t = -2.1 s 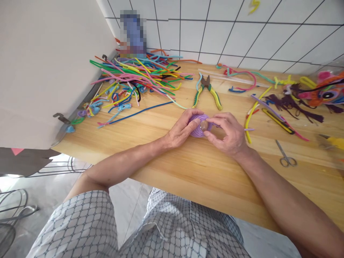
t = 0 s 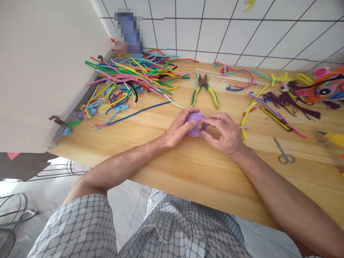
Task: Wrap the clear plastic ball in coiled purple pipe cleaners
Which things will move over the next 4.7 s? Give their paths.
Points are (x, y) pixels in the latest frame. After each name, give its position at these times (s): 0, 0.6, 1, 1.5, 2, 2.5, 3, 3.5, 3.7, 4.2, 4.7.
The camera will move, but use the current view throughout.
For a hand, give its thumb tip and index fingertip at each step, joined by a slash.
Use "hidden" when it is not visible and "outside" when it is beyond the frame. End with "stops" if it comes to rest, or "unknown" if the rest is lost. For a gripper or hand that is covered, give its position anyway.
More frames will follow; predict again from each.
left hand: (196, 122)/(199, 112) (195, 128)/(199, 112) (196, 122)/(198, 113) (198, 124)/(198, 114) (197, 132)/(200, 112) (196, 131)/(200, 113) (196, 131)/(200, 113) (196, 124)/(199, 113) stops

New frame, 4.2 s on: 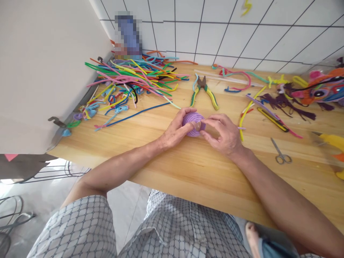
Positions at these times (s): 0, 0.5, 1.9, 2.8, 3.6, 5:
right hand: (202, 131)/(200, 121) (202, 131)/(199, 121) (201, 132)/(198, 122) (202, 131)/(199, 122) (201, 131)/(199, 121) (247, 142)/(245, 136)

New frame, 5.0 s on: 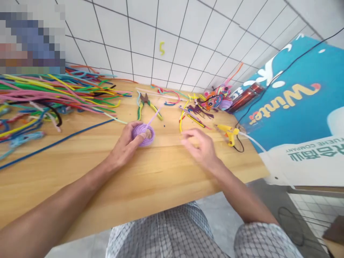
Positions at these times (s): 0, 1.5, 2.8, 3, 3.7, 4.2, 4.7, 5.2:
yellow hot glue gun: (228, 133) (171, 121) stops
right hand: (183, 140)/(182, 136) (167, 128)/(173, 128) (170, 129)/(171, 127) stops

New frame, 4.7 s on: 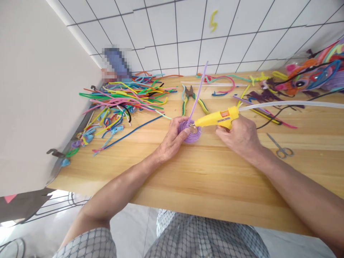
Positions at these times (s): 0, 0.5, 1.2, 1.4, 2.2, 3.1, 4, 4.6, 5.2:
yellow hot glue gun: (221, 118) (221, 118) (221, 118) (221, 118) (221, 118) outside (334, 132) stops
left hand: (188, 129)/(188, 119) (189, 129)/(189, 117) (189, 129)/(191, 120) (189, 129)/(191, 119) (188, 130)/(190, 119) (190, 134)/(192, 122) (191, 134)/(196, 122) stops
right hand: (222, 128)/(223, 126) (222, 127)/(223, 126) (222, 127)/(223, 126) (222, 127)/(223, 126) (222, 127)/(225, 126) (328, 113)/(337, 115) (231, 129)/(225, 120) (201, 124)/(196, 121) (202, 124)/(197, 125)

